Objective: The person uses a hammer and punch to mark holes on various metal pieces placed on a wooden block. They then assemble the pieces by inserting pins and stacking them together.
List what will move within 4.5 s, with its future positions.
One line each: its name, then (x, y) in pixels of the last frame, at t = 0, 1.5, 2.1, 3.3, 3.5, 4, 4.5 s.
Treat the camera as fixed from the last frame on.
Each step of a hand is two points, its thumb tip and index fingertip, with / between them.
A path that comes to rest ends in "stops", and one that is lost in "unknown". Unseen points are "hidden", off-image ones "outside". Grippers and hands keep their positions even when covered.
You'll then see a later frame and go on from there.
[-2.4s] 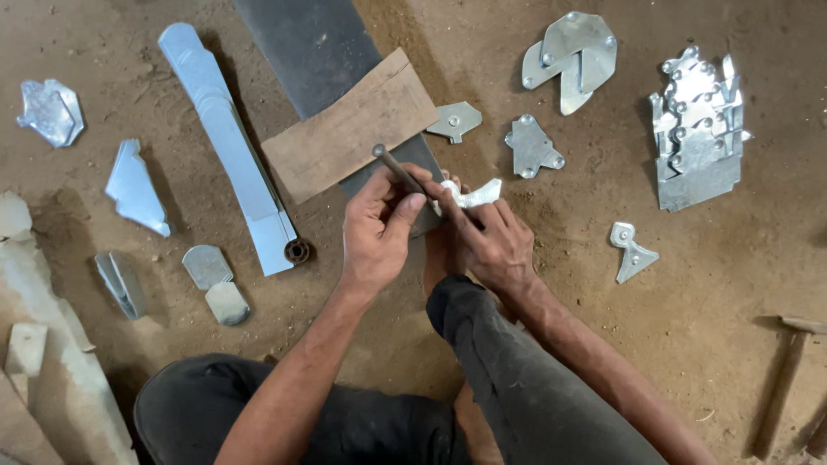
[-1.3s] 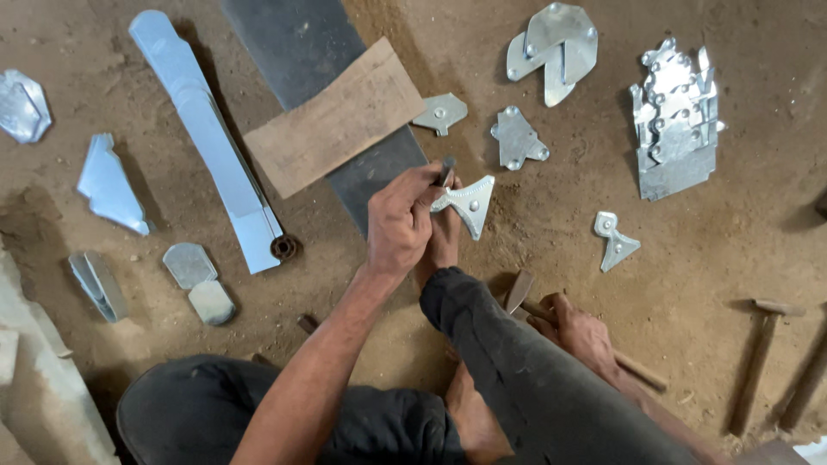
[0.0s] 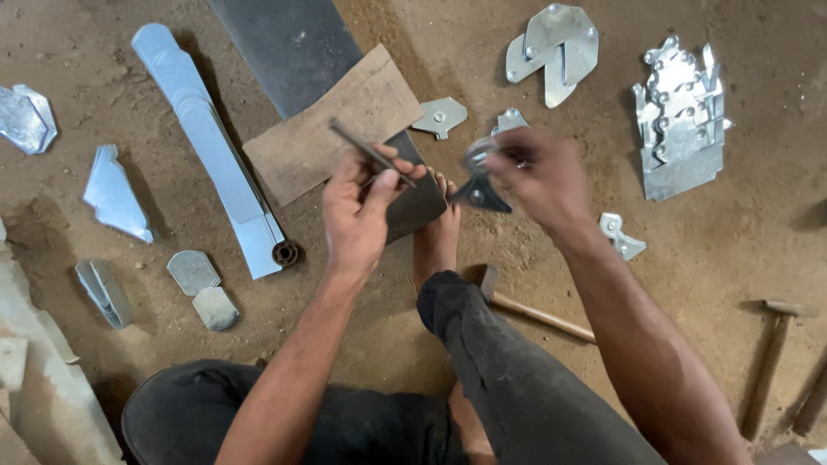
steel punch rod: (371, 152) hidden (399, 152) (303, 119) (374, 147) (410, 157) (412, 160)
large wooden-handled hammer: (523, 310) (535, 192) (511, 318) (511, 318) (504, 304) (507, 286) (447, 185)
embossed fishtail-shaped metal piece: (478, 178) (449, 165) (455, 218) (355, 202) stops
left hand: (394, 175)/(394, 152) (414, 177)/(435, 141) (411, 181)/(418, 171) (352, 149)/(336, 126) (376, 172)/(392, 157) (389, 180)/(410, 160) (382, 180)/(405, 155)
right hand: (482, 161)/(484, 145) (557, 241)/(571, 244) (464, 219)/(461, 212) (530, 309)/(541, 278) (523, 311)/(532, 292) (515, 294)/(521, 282) (528, 213)/(535, 220)

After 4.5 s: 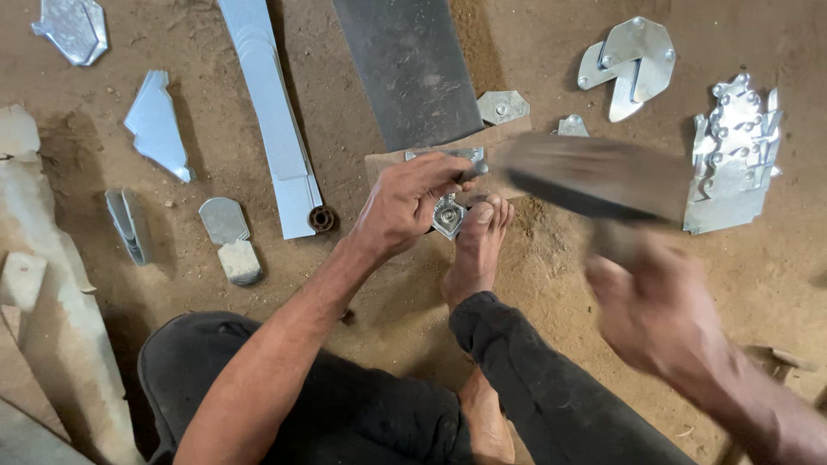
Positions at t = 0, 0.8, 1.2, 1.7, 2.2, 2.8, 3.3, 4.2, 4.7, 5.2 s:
steel punch rod: (474, 171) (442, 149) (452, 167) (449, 149) (452, 156) (450, 160) (448, 158) (446, 177) (445, 181) (444, 185)
large wooden-handled hammer: (614, 232) (625, 214) (550, 197) (574, 237) (556, 173) (653, 217) (575, 279) (669, 278) (536, 234) (515, 275)
thin wooden board: (452, 165) (452, 165) (452, 165) (452, 165) (452, 165) (452, 165) (452, 165) (452, 165) (452, 165) (449, 199)
embossed fishtail-shaped metal piece: (450, 207) (450, 207) (450, 207) (450, 207) (450, 207) (450, 207) (450, 207) (450, 207) (450, 207) (443, 248)
left hand: (439, 184)/(470, 165) (436, 163)/(453, 157) (442, 172)/(457, 160) (451, 160)/(461, 157) (437, 162)/(454, 150) (433, 174)/(449, 163) (446, 186)/(461, 171) (430, 192)/(444, 173) (414, 191)/(436, 173) (434, 227)/(423, 193)
right hand: (591, 247)/(592, 254) (630, 270)/(632, 280) (591, 251)/(600, 263) (589, 288)/(585, 304) (595, 243)/(604, 270) (602, 254)/(594, 266) (582, 324)/(569, 345) (630, 295)/(607, 298) (574, 297)/(576, 285) (505, 290)/(507, 268)

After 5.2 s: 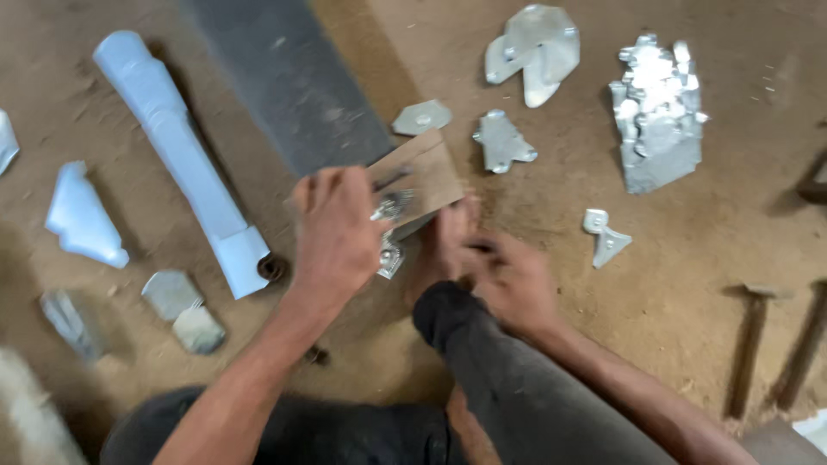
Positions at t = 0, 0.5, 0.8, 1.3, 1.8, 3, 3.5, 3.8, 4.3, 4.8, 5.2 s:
steel punch rod: (392, 177) (348, 191) (336, 206) (274, 151) (350, 164) (406, 178) (403, 175) (401, 172) (393, 164) (395, 158) (407, 173)
large wooden-handled hammer: (481, 248) (525, 321) (525, 321) (525, 321) (525, 321) (604, 203) (498, 186) (577, 206) (547, 243) (535, 253) (627, 228)
thin wooden board: (394, 187) (390, 191) (386, 189) (358, 170) (378, 165) stops
embossed fishtail-shaped metal piece: (390, 232) (553, 191) (571, 193) stops
embossed fishtail-shaped metal piece: (605, 238) (605, 238) (602, 234) (392, 195) (379, 190) (391, 205) (391, 205) (391, 205) (389, 214) (380, 224) (380, 224)
left hand: (393, 220)/(372, 189) (405, 240)/(368, 197) (367, 241)/(333, 179) (329, 170)/(304, 149) (395, 200)/(355, 161) (372, 199)/(403, 170) (373, 187)/(399, 165) (369, 192)/(400, 166) (388, 190)/(380, 165) (387, 178)/(399, 163) (382, 188)/(399, 165)
right hand: (478, 266)/(475, 244) (555, 203)/(557, 200) (597, 242)/(617, 221) (424, 197)/(407, 192) (505, 275)/(510, 243) (520, 230)/(521, 235) (533, 240)/(537, 241) (550, 243)/(559, 266) (553, 277)/(552, 308) (538, 279)/(536, 296) (579, 249)/(573, 278)

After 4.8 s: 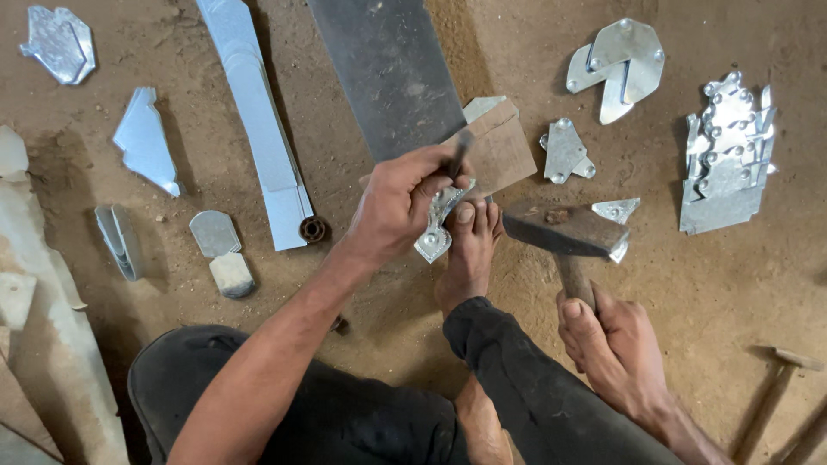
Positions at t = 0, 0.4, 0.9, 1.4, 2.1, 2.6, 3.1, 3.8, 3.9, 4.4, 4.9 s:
steel punch rod: (459, 154) (465, 171) (462, 171) (406, 125) (439, 154) (438, 158) (459, 145) (433, 178) (420, 180) (373, 144) (371, 95)
large wooden-handled hammer: (575, 278) (696, 273) (591, 217) (584, 262) (656, 236) (721, 283) (549, 338) stops
thin wooden board: (468, 161) (468, 161) (468, 161) (468, 161) (468, 161) (468, 161) (479, 160) (471, 174) (468, 176) (433, 145) (435, 101)
embossed fishtail-shaped metal piece: (439, 220) (439, 220) (439, 220) (439, 220) (439, 220) (439, 220) (441, 213) (603, 224) (600, 226) (611, 224) (611, 224)
stack of angular metal plates with eyelets: (563, 150) (563, 150) (563, 150) (563, 150) (563, 150) (563, 150) (563, 150) (563, 150) (563, 150) (563, 154) (586, 152)
left hand: (447, 173)/(462, 160) (436, 182)/(460, 162) (435, 181)/(457, 162) (420, 162)/(434, 150) (430, 170)/(443, 159) (423, 172)/(437, 163) (430, 194)/(426, 159) (449, 238)/(414, 177) (433, 245)/(401, 175) (404, 217)/(375, 127) (402, 164)/(375, 75)
right hand: (574, 304)/(565, 320) (639, 284)/(622, 311) (589, 262)/(585, 264) (587, 300)/(580, 314) (607, 272)/(587, 277) (600, 278)/(589, 290) (555, 292)/(565, 270) (608, 233)/(610, 234) (617, 241)/(637, 239) (550, 172)/(578, 144) (574, 157)/(579, 151)

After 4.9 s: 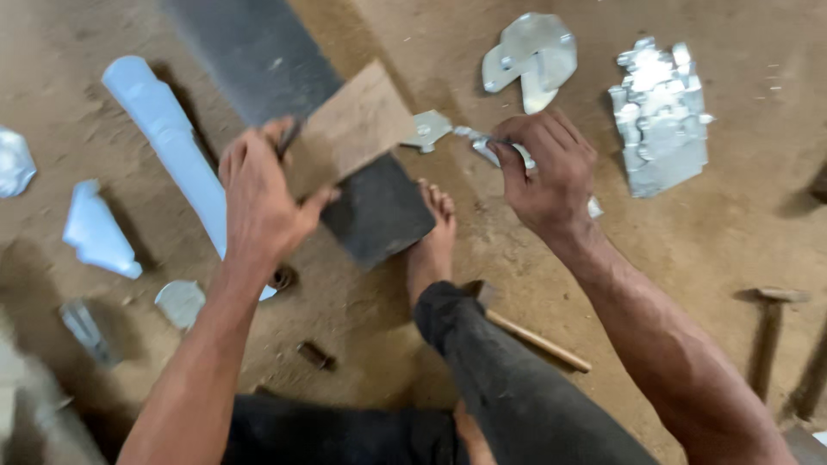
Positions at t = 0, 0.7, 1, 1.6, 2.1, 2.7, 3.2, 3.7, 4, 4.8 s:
steel punch rod: (287, 138) (343, 151) (385, 176) (400, 186) (401, 197) (436, 184) (427, 206) (384, 200) (378, 305) (384, 328)
large wooden-handled hammer: (523, 333) (523, 333) (521, 332) (562, 217) (484, 224) (551, 308) (551, 310) (530, 275) (527, 275) (533, 297)
thin wooden board: (342, 132) (281, 107) stops
stack of angular metal plates with eyelets: (495, 147) (365, 165) (365, 165) (365, 165) (365, 165) (399, 199) (353, 193) (333, 196) stops
left hand: (338, 195)/(284, 120) (357, 185)/(365, 165) (385, 195)/(397, 187) (385, 201)/(398, 181) (381, 199)/(404, 181) (390, 217)/(409, 185) (399, 218)/(399, 199) (378, 189)/(393, 175) (363, 221)/(382, 216) (379, 354)/(386, 344)
right hand: (497, 151)/(500, 145) (498, 258)/(501, 239) (412, 236)/(421, 210) (517, 222)/(512, 223) (506, 247)/(523, 242) (548, 320)/(554, 319) (541, 320)/(552, 318) (525, 287)/(539, 292) (520, 287)/(537, 296) (526, 307)/(539, 308)

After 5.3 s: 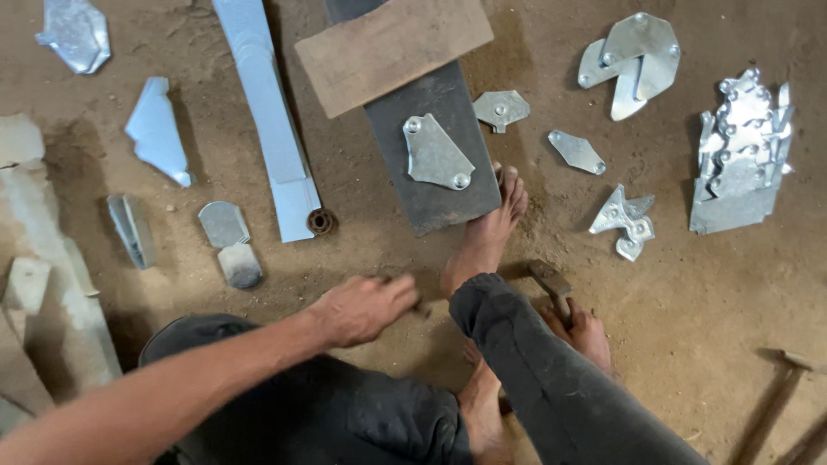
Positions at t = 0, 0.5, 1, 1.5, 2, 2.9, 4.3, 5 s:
steel punch rod: (420, 309) (466, 148) (478, 157) (490, 167) (392, 93) hidden (396, 235) (395, 236)
large wooden-handled hammer: (560, 302) (579, 285) (563, 209) (593, 213) (555, 305) (556, 318) hidden hidden
stack of angular metal plates with eyelets: (437, 152) (437, 152) (437, 152) (437, 152) (444, 158) (497, 193) (452, 255) (448, 251)
left hand: (410, 313)/(416, 296) (464, 163)/(478, 155) (462, 177)/(474, 163) (448, 187)/(476, 164) (408, 142)/(378, 106) (473, 207)/(469, 172) (448, 296)/(419, 245) (443, 289)/(417, 243)
right hand: (546, 312)/(559, 314) (575, 298)/(581, 308) (585, 241)/(601, 273) (591, 227)/(613, 256) (540, 307)/(555, 294) (481, 201)/(491, 185) (447, 279)/(442, 208) (448, 276)/(454, 210)

